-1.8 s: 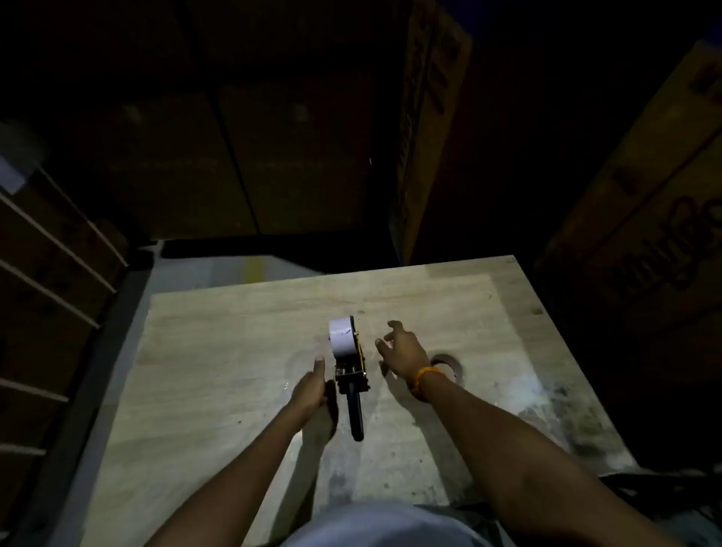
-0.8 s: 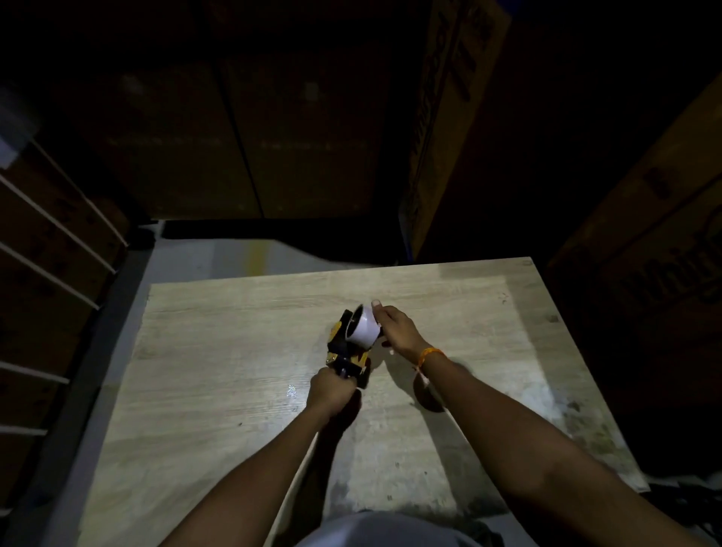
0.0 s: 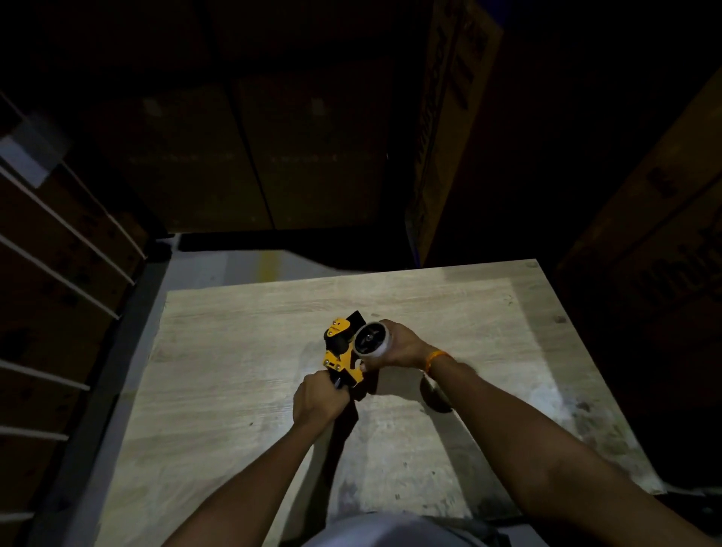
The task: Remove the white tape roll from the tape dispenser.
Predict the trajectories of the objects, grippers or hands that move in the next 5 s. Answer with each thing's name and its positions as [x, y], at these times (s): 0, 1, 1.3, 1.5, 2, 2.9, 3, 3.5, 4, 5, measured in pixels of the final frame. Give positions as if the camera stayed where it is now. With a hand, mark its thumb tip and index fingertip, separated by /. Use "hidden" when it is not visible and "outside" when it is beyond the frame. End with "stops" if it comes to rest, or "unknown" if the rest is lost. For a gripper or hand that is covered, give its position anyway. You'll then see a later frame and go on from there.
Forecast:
yellow and black tape dispenser: [345, 360] [354, 366] [355, 360] [356, 357] [358, 353] [349, 347] [347, 346] [334, 345] [340, 352] [337, 363]
white tape roll: [372, 341] [373, 335] [366, 326] [363, 321] [365, 316] [361, 313] [360, 314] [358, 322] [367, 334] [361, 349]
left hand: [348, 382]/[338, 391] [355, 390]/[350, 393] [359, 380]/[358, 386] [359, 379]/[355, 382] [364, 373]/[360, 380] [360, 367]/[357, 372] [356, 370]/[353, 373] [344, 370]/[334, 378] [341, 378]/[327, 380] [344, 396]/[332, 395]
right hand: [366, 369]/[369, 335] [357, 355]/[367, 335] [373, 330]/[371, 311] [375, 327]/[376, 302] [375, 327]/[383, 300] [358, 323]/[379, 311] [357, 321]/[378, 318] [361, 315]/[377, 325] [377, 336]/[383, 334] [365, 378]/[356, 333]

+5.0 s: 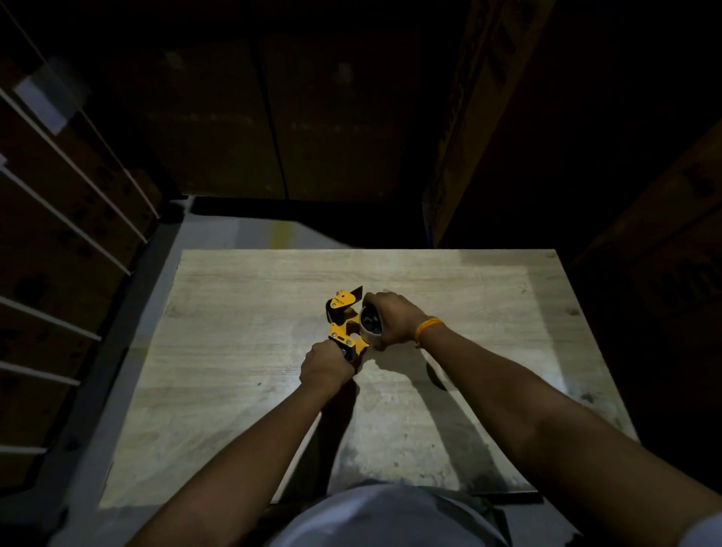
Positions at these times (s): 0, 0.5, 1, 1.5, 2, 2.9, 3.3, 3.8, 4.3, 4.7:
yellow and black tape dispenser: [347, 333] [348, 332] [356, 330] [360, 330] [364, 332] [361, 340] [368, 353] stops
white tape roll: [373, 321] [371, 321] [380, 319] [391, 323] [396, 326] [374, 306] [372, 319] [378, 317] stops
left hand: [353, 365]/[341, 363] [355, 361]/[340, 359] [366, 358]/[346, 356] [357, 362]/[346, 355] [354, 358]/[348, 356] [376, 364]/[371, 372] [371, 361]/[345, 355] [397, 328]/[378, 308] [390, 321]/[378, 313] [393, 324]/[380, 313]
right hand: [375, 350]/[369, 306] [365, 343]/[371, 307] [372, 339]/[381, 305] [387, 308]/[396, 314] [388, 313]/[397, 314] [378, 334]/[385, 300] [380, 343]/[378, 311] [378, 343]/[373, 307] [373, 329]/[369, 295] [374, 329]/[373, 294]

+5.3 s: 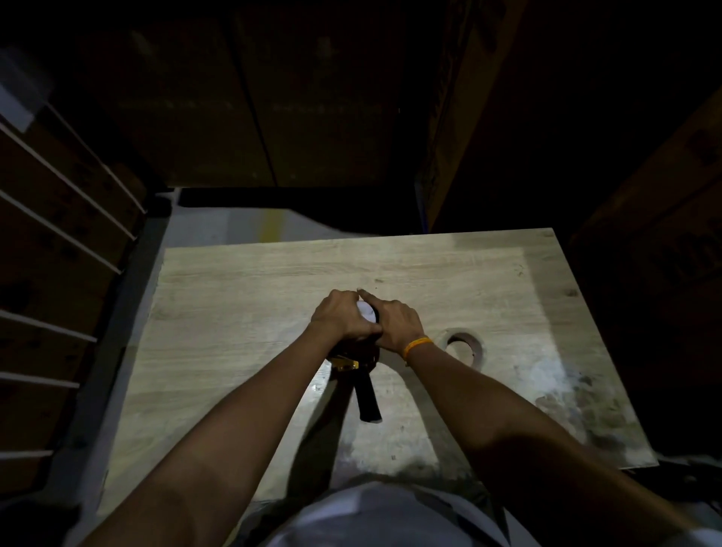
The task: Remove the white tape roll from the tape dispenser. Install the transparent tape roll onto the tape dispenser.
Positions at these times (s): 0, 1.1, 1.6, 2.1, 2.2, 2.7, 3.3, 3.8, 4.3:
white tape roll: [364, 312] [378, 304] [438, 299] [448, 306] stops
transparent tape roll: [461, 352] [461, 352] [461, 352] [461, 352] [461, 352] [453, 351] [371, 320] [367, 324] [365, 326]
left hand: [381, 325]/[357, 317] [390, 319]/[366, 290] [387, 325]/[371, 304] [359, 351]/[349, 346] [356, 352]/[345, 349] [362, 373]/[343, 397] [371, 395]/[342, 401] [369, 393]/[342, 403] [366, 394]/[348, 394]
right hand: [361, 332]/[361, 285] [370, 328]/[381, 280] [424, 311]/[449, 297] [442, 319]/[469, 314] [443, 328]/[479, 318] [432, 364]/[460, 340] [355, 337]/[384, 304] [351, 349]/[374, 316] [347, 315]/[378, 329]

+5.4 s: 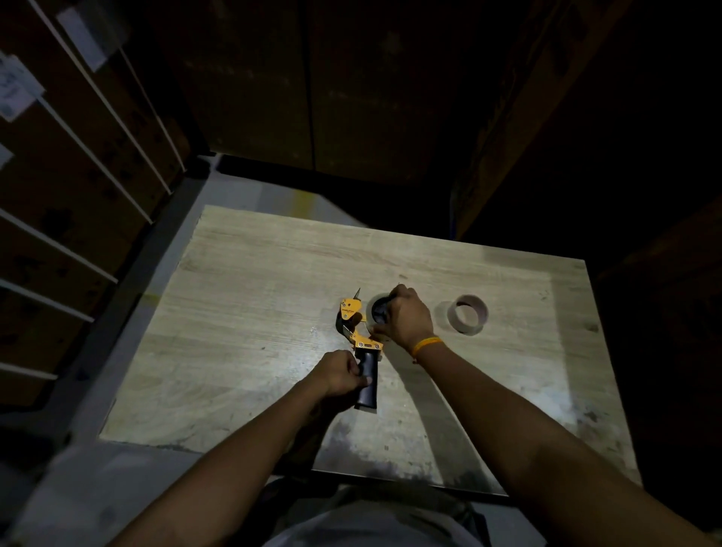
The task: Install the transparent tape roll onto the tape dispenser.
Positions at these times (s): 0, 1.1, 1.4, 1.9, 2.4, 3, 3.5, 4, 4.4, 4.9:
yellow and black tape dispenser: [364, 342] [360, 340] [358, 342] [364, 340] [369, 341] [374, 342] [378, 334] [391, 317] [395, 316] [387, 303]
transparent tape roll: [386, 314] [382, 317] [391, 314] [386, 316] [388, 315] [389, 315] [390, 307] [404, 301] [396, 301] [385, 296]
left hand: [371, 380]/[354, 383] [373, 375]/[359, 378] [377, 379]/[363, 372] [368, 367]/[352, 369] [369, 327]/[359, 331] [358, 321]/[362, 325] [374, 323]/[360, 317] [369, 318]/[361, 313] [374, 293]/[372, 294] [375, 258]/[372, 260]
right hand: [372, 330]/[388, 317] [359, 333]/[361, 311] [359, 349]/[349, 329] [383, 330]/[392, 313] [348, 373]/[373, 377] [360, 369]/[364, 375] [367, 358]/[380, 366] [382, 344]/[385, 361] [394, 356]/[399, 359] [380, 346]/[384, 350]

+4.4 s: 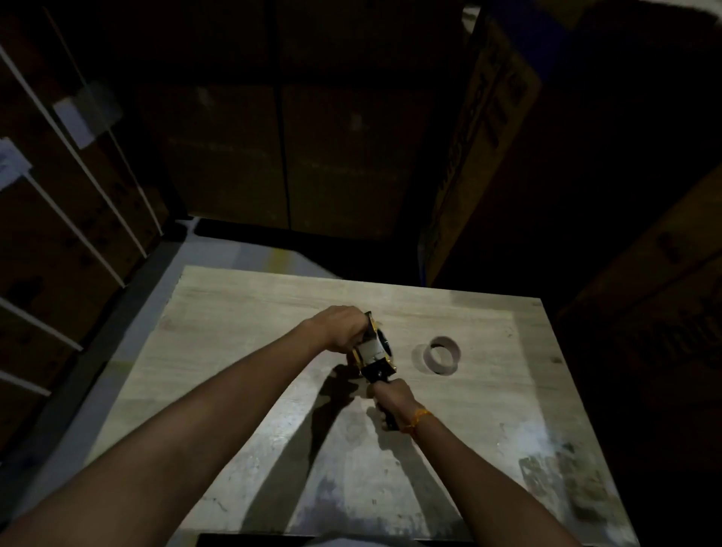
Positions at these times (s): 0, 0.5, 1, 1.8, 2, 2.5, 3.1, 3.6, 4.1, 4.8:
yellow and black tape dispenser: [373, 359] [365, 346] [372, 332] [366, 336] [366, 338] [380, 339] [383, 334] [377, 331] [370, 323] [357, 355]
transparent tape roll: [373, 345] [363, 341] [370, 331] hidden hidden hidden hidden hidden hidden [371, 338]
left hand: [352, 338]/[350, 339] [352, 304]/[348, 306] [359, 274]/[364, 276] [350, 275]/[357, 273] [348, 277]/[356, 273] [369, 272]/[378, 274] [388, 269]/[377, 270] [388, 269]/[368, 275] [360, 256]/[355, 272] [324, 379]/[321, 373]
right hand: [375, 399]/[380, 401] [361, 389]/[365, 393] [356, 379]/[366, 386] [352, 379]/[358, 383] [348, 376]/[360, 387] [374, 366]/[373, 384] [372, 362]/[377, 382] [376, 343]/[378, 382] [358, 361]/[369, 376] [354, 382]/[367, 384]

